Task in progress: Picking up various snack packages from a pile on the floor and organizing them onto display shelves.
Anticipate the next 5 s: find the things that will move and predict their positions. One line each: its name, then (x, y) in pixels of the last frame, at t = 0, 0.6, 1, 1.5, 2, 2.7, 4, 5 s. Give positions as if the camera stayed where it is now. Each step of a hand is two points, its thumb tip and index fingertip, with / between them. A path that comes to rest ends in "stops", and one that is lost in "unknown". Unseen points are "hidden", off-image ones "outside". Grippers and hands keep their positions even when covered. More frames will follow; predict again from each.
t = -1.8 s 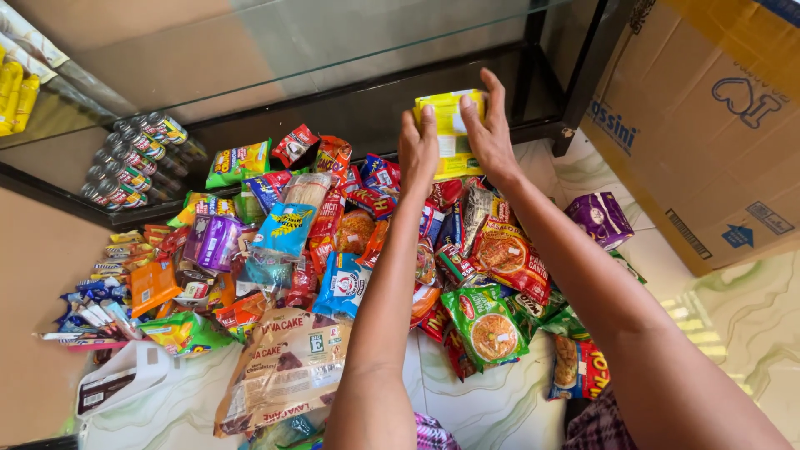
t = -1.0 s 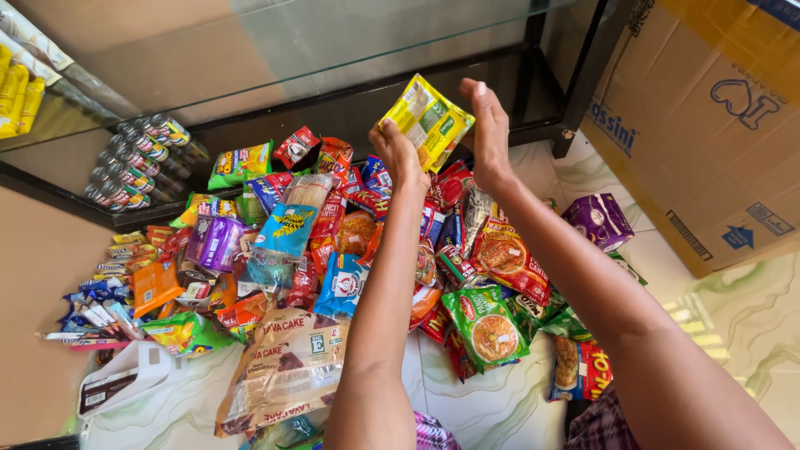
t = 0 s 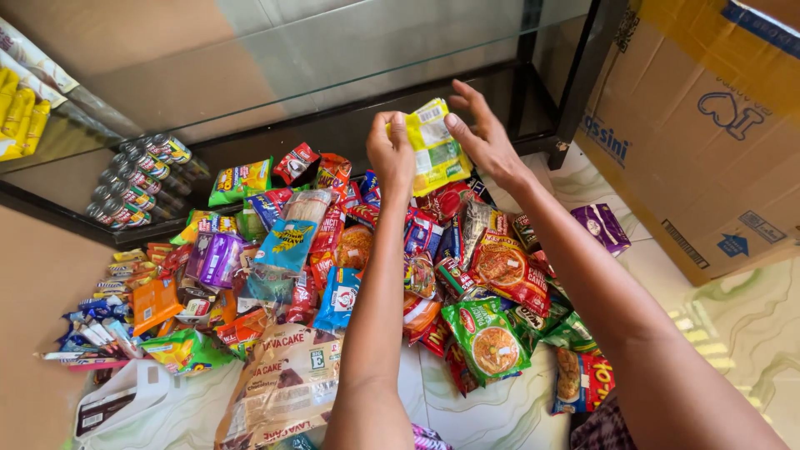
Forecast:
stack of yellow seasoning sachets: (434, 148) (449, 161) (450, 160) (456, 148) (430, 127) (440, 114) outside outside
left hand: (398, 112)/(402, 119) (419, 118)/(421, 125) (421, 120)/(423, 127) (438, 128)/(436, 129) (416, 121)/(410, 128) (446, 131)/(415, 99) outside outside
right hand: (449, 116)/(456, 96) (447, 116)/(447, 120) (446, 116)/(447, 114) (468, 106)/(475, 126) (439, 117)/(450, 111) (463, 106)/(459, 90) outside outside

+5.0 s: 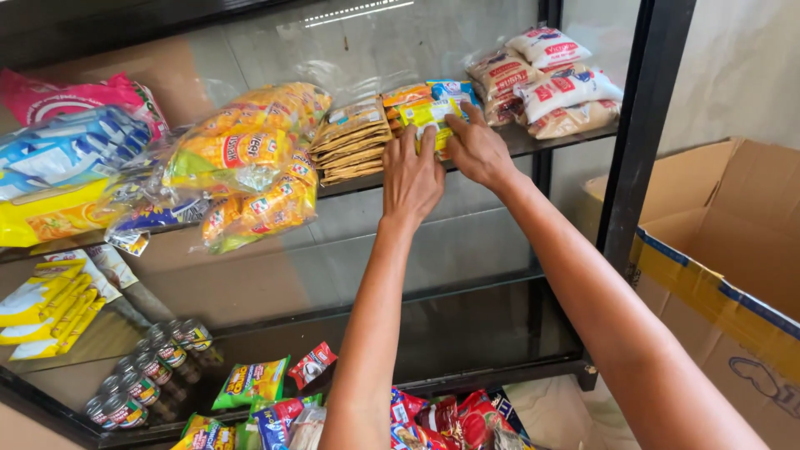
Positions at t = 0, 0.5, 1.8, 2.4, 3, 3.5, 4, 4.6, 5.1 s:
stack of yellow seasoning sachets: (429, 122) (426, 136) (419, 143) (427, 129) hidden hidden hidden hidden hidden
left hand: (436, 162)/(428, 123) (433, 156)/(427, 133) (432, 194)/(423, 140) (426, 183)/(419, 133) unknown
right hand: (449, 139)/(447, 112) (442, 129)/(443, 114) (435, 164)/(438, 118) (439, 165)/(434, 119) unknown

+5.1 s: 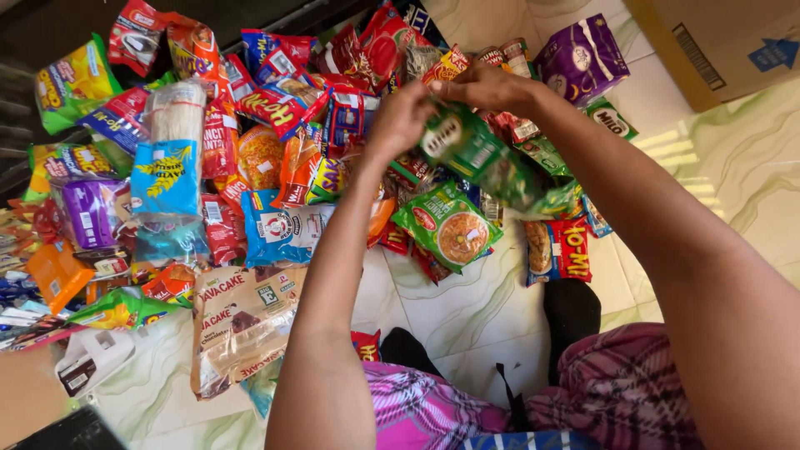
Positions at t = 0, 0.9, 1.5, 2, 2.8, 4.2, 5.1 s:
strip of green Milo sachets: (481, 153) (476, 143) (514, 146) (539, 120) (523, 116) (325, 68) (289, 32)
left hand: (431, 106)/(431, 96) (449, 100)/(404, 10) (452, 80)/(449, 63) (462, 52)/(468, 58) (524, 192)/(563, 145) (327, 40)/outside outside
right hand: (435, 91)/(443, 103) (424, 27)/(422, 43) (484, 152)/(491, 132) (535, 159)/(534, 152) (566, 146)/(602, 98) unknown

